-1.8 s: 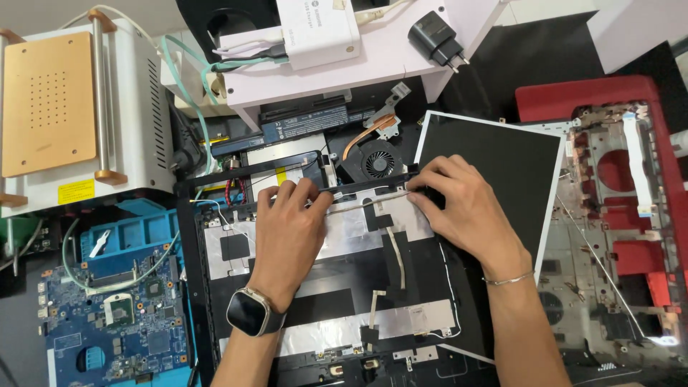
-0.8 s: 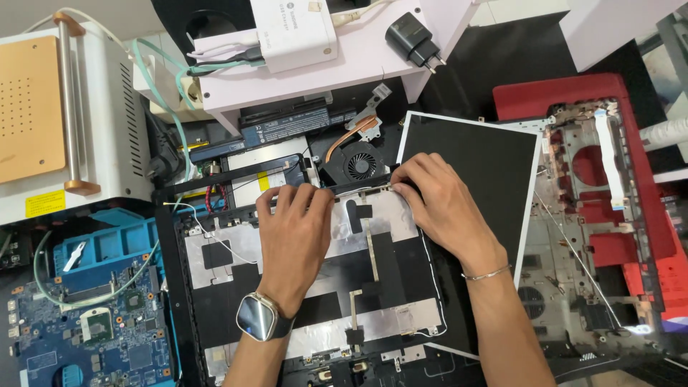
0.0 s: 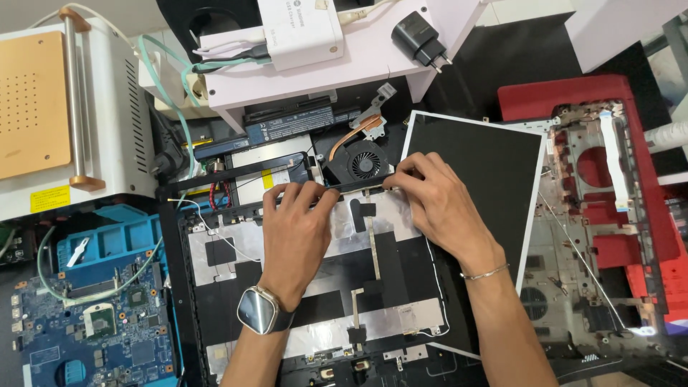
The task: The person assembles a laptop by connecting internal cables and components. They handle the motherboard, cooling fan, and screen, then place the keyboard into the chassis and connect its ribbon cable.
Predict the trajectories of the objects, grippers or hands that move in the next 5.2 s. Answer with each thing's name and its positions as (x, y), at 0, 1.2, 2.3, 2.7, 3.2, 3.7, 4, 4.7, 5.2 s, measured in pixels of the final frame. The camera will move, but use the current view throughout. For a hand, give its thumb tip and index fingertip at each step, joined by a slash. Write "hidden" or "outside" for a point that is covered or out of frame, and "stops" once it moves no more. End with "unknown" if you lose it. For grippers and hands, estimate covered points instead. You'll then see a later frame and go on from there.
left hand: (322, 211)/(333, 195) (322, 211)/(334, 194) (321, 213)/(333, 196) (345, 221)/(357, 187) (360, 216)/(368, 181) (367, 225)/(366, 213) (365, 227)/(366, 212) (366, 224)/(372, 186) (364, 227)/(372, 188)

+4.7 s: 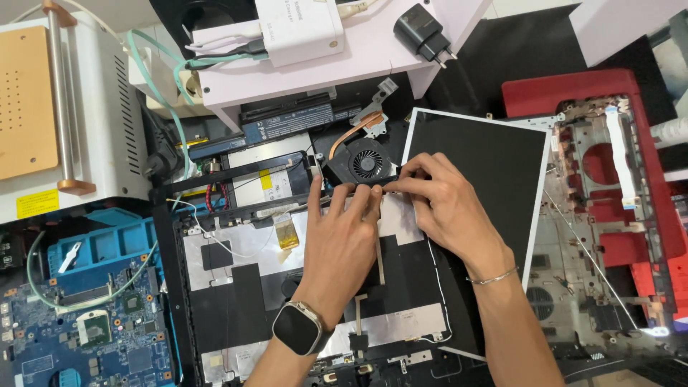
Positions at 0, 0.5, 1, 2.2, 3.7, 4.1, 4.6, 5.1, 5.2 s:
black laptop lid with silver foil lining: (313, 283) (314, 289) (312, 298) (234, 376) outside outside outside outside hidden
LCD screen panel: (475, 203) (475, 203) (475, 203) (475, 203) (475, 203) (475, 203) (475, 203) (442, 232) (440, 235)
black screen bezel frame: (249, 271) (249, 271) (249, 271) (249, 271) (249, 271) (246, 288) (268, 281) (285, 272) (283, 273)
left hand: (368, 224)/(374, 185) (366, 227)/(374, 187) (366, 225)/(376, 188) (143, 368)/(129, 347) (123, 376)/(104, 356) (340, 321)/(303, 276) (370, 320)/(327, 274) (392, 302)/(354, 256) (391, 304)/(355, 256)
right hand: (416, 194)/(389, 186) (416, 197)/(389, 187) (425, 201)/(390, 191) (386, 276)/(399, 225) (253, 340)/(246, 300) (405, 307)/(406, 272) (441, 295)/(452, 259) (483, 276)/(561, 231) (485, 273)/(563, 228)

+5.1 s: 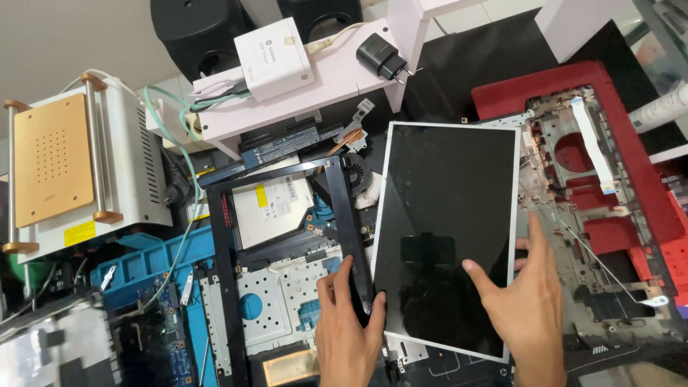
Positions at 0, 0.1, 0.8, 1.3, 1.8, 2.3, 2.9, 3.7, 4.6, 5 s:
LCD screen panel: (446, 234) (445, 236) (475, 245) (524, 257) (532, 236) (542, 234) (521, 230) (514, 226) stops
black screen bezel frame: (290, 277) (289, 278) (287, 276) (281, 275) (281, 275) (281, 275) (281, 275) (279, 289) (298, 279) (299, 275)
left hand: (380, 294)/(344, 255) (380, 296)/(345, 255) (376, 292)/(340, 255) (447, 278)/(442, 258) (473, 264)/(463, 242) (502, 281)/(478, 242) (440, 315)/(432, 282) (232, 384)/(205, 369) (257, 372)/(227, 357) (276, 359)/(253, 341)
right hand: (467, 265)/(536, 216) (469, 263)/(538, 213) (546, 252)/(551, 231) (612, 264)/(606, 236) (671, 258)/outside (624, 247)/(642, 221) (604, 237)/(623, 212) (327, 328)/(340, 272) (349, 330)/(354, 289) (365, 335)/(364, 298)

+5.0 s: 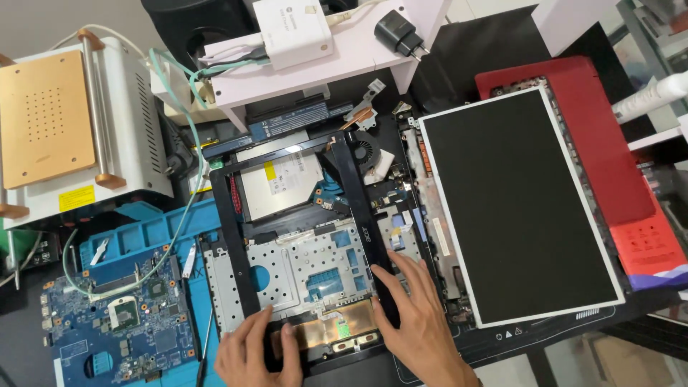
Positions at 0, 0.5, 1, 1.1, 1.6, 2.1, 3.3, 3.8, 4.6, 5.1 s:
black screen bezel frame: (306, 249) (309, 255) (322, 249) (322, 249) (313, 269) (355, 238) (343, 245) (335, 254) (258, 309) (241, 329)
small dark connector board: hidden (324, 194) (326, 192) (328, 187) (263, 261) (219, 290) hidden hidden (207, 296) (207, 296)
red and black power jack cable: (235, 193) (235, 193) (235, 193) (235, 193) (235, 193) hidden (212, 196) (185, 178) (197, 191) (197, 191)
left hand: (286, 328)/(263, 310) (338, 249)/(328, 221) (339, 213)/(336, 199) (338, 213)/(336, 205) (262, 281)/(254, 276) (208, 308)/(204, 307) (211, 210)/(204, 214) (165, 187)/(160, 194) (165, 360)/(193, 349) unknown
right hand: (377, 302)/(377, 266) (389, 316)/(394, 282) (398, 302)/(414, 274) (399, 303)/(415, 274) (415, 297)/(405, 274) (467, 283)/(454, 264) (443, 284)/(435, 265) (427, 286)/(419, 266) (330, 235)/(329, 214) (289, 217)/(278, 181)

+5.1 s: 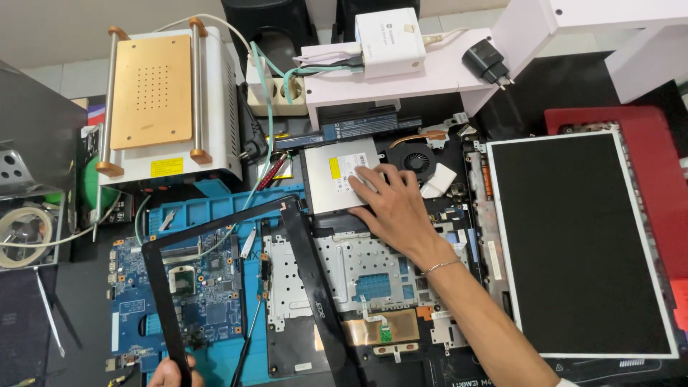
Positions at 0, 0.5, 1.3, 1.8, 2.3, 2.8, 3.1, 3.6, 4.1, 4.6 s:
black screen bezel frame: (271, 312) (252, 326) (314, 298) (313, 280) stops
silver optical drive: (343, 175) (341, 152) (420, 241) (394, 304) (400, 291) (384, 303) (380, 308) (301, 289) (290, 282) (311, 271)
right hand: (354, 214)/(353, 178) (366, 162)/(353, 149) (469, 224)/(455, 220) (425, 276)/(423, 265) (448, 290)/(417, 280) (423, 296)/(403, 289) (417, 301)/(405, 289) (539, 286)/(547, 269) (580, 288)/(638, 256) (633, 290)/(682, 263)

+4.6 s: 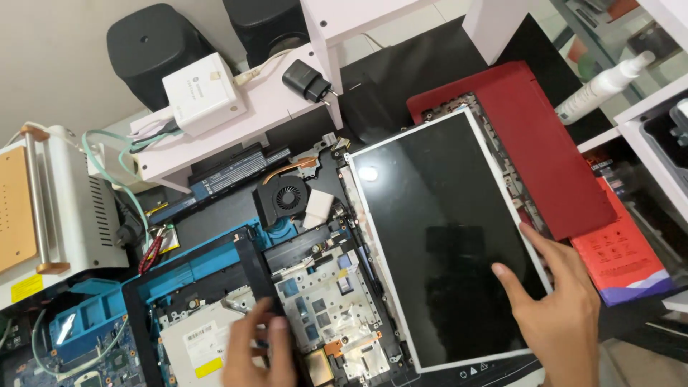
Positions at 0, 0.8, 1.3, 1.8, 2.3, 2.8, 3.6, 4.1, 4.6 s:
LCD screen panel: (446, 231) (404, 255) (299, 286) (291, 289) (301, 287) (304, 289) (309, 281) stops
thin metal hinge bracket: hidden hidden (459, 246) (459, 246) (459, 246) (464, 247) (467, 247) (452, 236) (489, 217)
laptop bottom chassis with grey interior: (451, 226) (451, 226) (451, 226) (451, 226) (451, 226) (451, 226) (456, 231) (452, 225) (477, 223)
left hand: (280, 322)/(266, 303) (346, 306)/(346, 304) (244, 341)/(249, 336) (243, 345)/(243, 344) (263, 346)/(241, 335) (271, 347)/(242, 334) (401, 309)/(385, 277) (415, 290)/(381, 254) (447, 271)/(433, 256)
right hand: (495, 268)/(530, 227) (491, 299)/(485, 259) (486, 293)/(496, 247) (503, 286)/(501, 265) (491, 299)/(500, 282) (478, 293)/(481, 280) (485, 300)/(488, 287) (477, 284)/(484, 268) (529, 271)/(533, 258)

